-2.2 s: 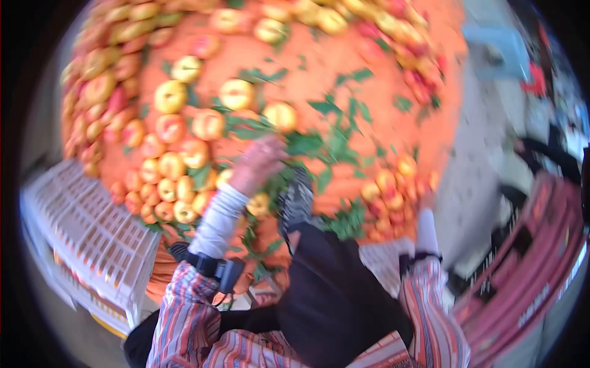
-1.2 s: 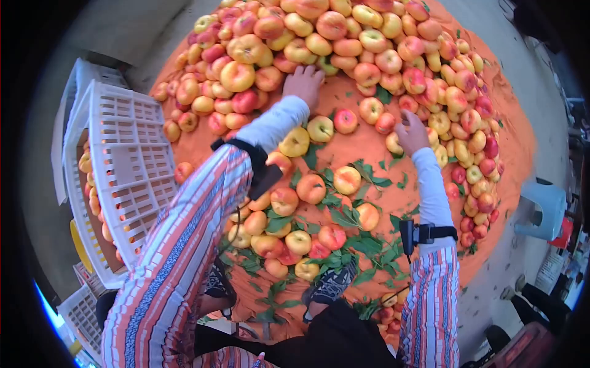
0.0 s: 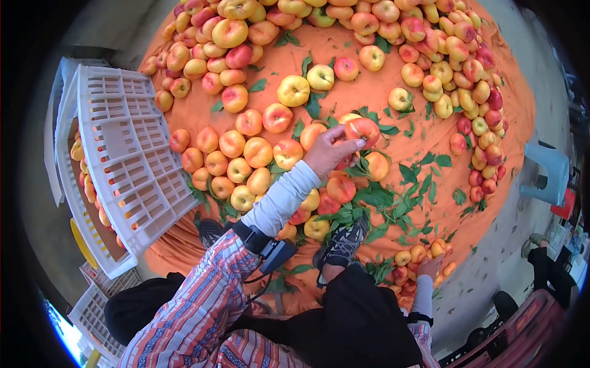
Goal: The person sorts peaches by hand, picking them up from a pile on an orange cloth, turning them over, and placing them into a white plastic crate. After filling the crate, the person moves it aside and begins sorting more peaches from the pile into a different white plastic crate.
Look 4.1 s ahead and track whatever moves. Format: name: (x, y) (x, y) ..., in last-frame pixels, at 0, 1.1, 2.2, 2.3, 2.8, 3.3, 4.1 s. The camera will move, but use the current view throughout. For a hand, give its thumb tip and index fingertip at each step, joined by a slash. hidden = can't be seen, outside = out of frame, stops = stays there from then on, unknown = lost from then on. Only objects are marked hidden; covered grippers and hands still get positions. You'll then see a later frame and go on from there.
large red-orange peach: (363, 132) (290, 267) outside outside (254, 356) outside hidden
orange-red flat peach: hidden (400, 241) (326, 361) hidden hidden hidden hidden
left hand: (363, 143)/(362, 138) (301, 251)/(311, 205) (233, 367)/(252, 342) (243, 363)/(265, 337) (251, 346)/(261, 303) (275, 299)/(289, 295) (285, 264)/(298, 248)
right hand: (432, 255)/(444, 252) (427, 238)/(399, 229) outside/(339, 344) outside/(297, 342) (379, 329)/(403, 304) outside/(377, 365) (409, 300)/(419, 294)

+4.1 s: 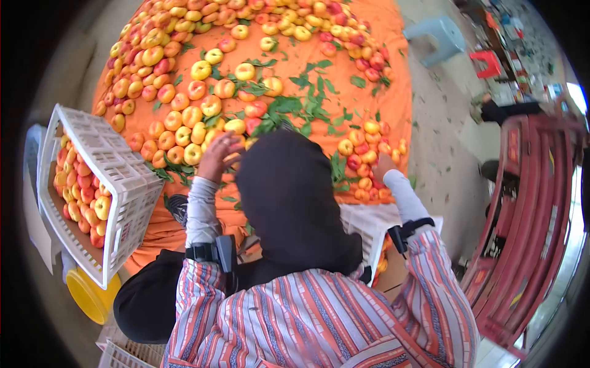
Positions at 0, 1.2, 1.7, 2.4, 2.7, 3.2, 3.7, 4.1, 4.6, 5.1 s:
orange-yellow peach: hidden (271, 31) (237, 75) (247, 55) (234, 53) (215, 61) (209, 70) (194, 93) (183, 93) (105, 164)
small yellow peach: hidden (283, 21) (283, 21) (253, 48) (237, 46) (207, 53) (203, 57) (185, 79) (168, 87) (75, 156)
red and yellow peach: (270, 28) (270, 28) (270, 28) (270, 28) (259, 20) (224, 53) (218, 60) (201, 82) (186, 80) (96, 144)
orange flat peach: hidden (227, 16) (227, 16) (227, 16) (227, 16) (227, 16) (227, 16) (205, 46) (197, 65) (96, 117)
left hand: (224, 139)/(231, 132) (245, 57)/(250, 60) (233, 65)/(240, 66) (245, 38)/(254, 41) (228, 38)/(238, 39) (194, 54)/(214, 43) (193, 56)/(214, 50) (176, 80)/(195, 70) (159, 91)/(175, 73) (77, 169)/(85, 138)
right hand: (371, 167)/(377, 160) (274, 34)/(276, 23) (432, 61)/(428, 60) (258, 32)/(262, 31) (254, 19)/(264, 19) (225, 22)/(235, 16) (228, 19)/(232, 19) (201, 50)/(205, 37) (195, 66)/(197, 52) (102, 113)/(101, 97)

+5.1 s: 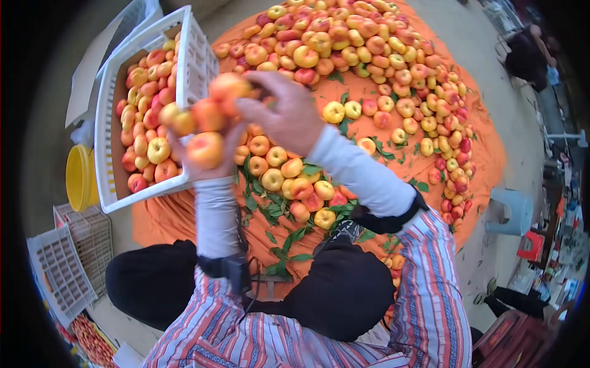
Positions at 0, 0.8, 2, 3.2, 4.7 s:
red-blushed flat peach: (383, 120) (380, 118) (359, 147) (356, 164) (362, 157)
pink-red and yellow peach: (369, 107) (369, 107) (370, 132) (376, 144) hidden
left hand: (169, 124)/(201, 96) (355, 105)/(354, 97) (365, 128)/(369, 134) (366, 142)/(367, 143) (371, 138)/(375, 139)
right hand: (247, 108)/(255, 82) (374, 121)/(390, 114) (378, 138)/(384, 128) (386, 147)/(375, 141) (415, 131)/(404, 126)

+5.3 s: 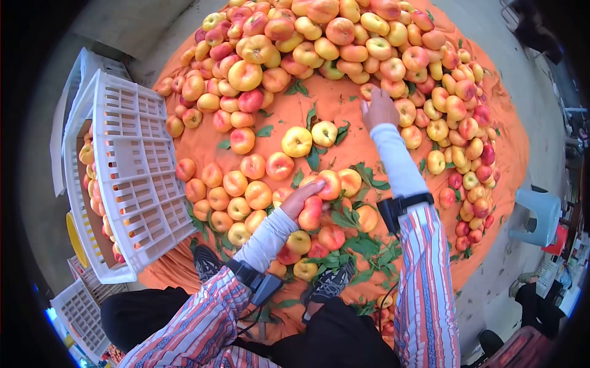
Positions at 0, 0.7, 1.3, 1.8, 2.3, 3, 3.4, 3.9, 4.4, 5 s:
red-blushed flat peach: (311, 213) (304, 170) (281, 178) (281, 181) (288, 195) (264, 207) (240, 218) (102, 296) hidden hidden
yellow and orange peach: (328, 185) (304, 136) (281, 147) (281, 148) (296, 160) (268, 172) (239, 179) (72, 276) hidden hidden
small red peach: (362, 105) (350, 120) (300, 160) (300, 163) (312, 179) (286, 189) (262, 194) (88, 277) hidden hidden
golden orange peach: hidden hidden (349, 54) (362, 73) (329, 153) (295, 162) (267, 165) (66, 260) hidden hidden
red flat peach: hidden hidden hidden hidden (343, 102) (336, 92) (313, 121) (75, 230) hidden hidden
left hand: (323, 181)/(331, 185) (292, 134)/(324, 133) (271, 145)/(298, 145) (271, 146)/(298, 145) (283, 157)/(310, 154) (255, 170)/(281, 162) (224, 178)/(253, 166) (73, 272)/(72, 258) (102, 249)/(98, 239) (261, 177)/(264, 166)
right hand: (363, 101)/(375, 94) (360, 118)/(348, 119) (340, 65)/(365, 47) (350, 70)/(363, 69) (327, 146)/(328, 144) (333, 90)/(342, 84) (333, 107)/(309, 110) (65, 233)/(74, 206) (115, 216)/(124, 198) (293, 105)/(315, 87)

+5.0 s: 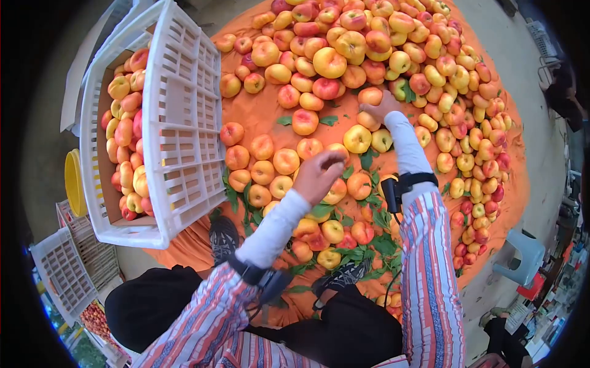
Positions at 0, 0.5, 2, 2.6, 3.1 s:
small orange peach: hidden (429, 149) (414, 207) (365, 213) (113, 182)
pale orange peach: (368, 121) (377, 118) (376, 187) (331, 218) (120, 208)
yellow peach with red blush: hidden (400, 161) (400, 166) (327, 190) (75, 217)
yellow flat peach: hidden hidden (415, 186) (356, 192) (98, 178)
left hand: (341, 165)/(343, 155) (380, 126)/(377, 111) (397, 162)/(398, 165) (310, 181)/(348, 177) (79, 211)/(89, 180)
right hand: (364, 105)/(383, 95) (430, 137)/(425, 133) (432, 189)/(415, 173) (348, 203)/(369, 176) (98, 197)/(99, 155)

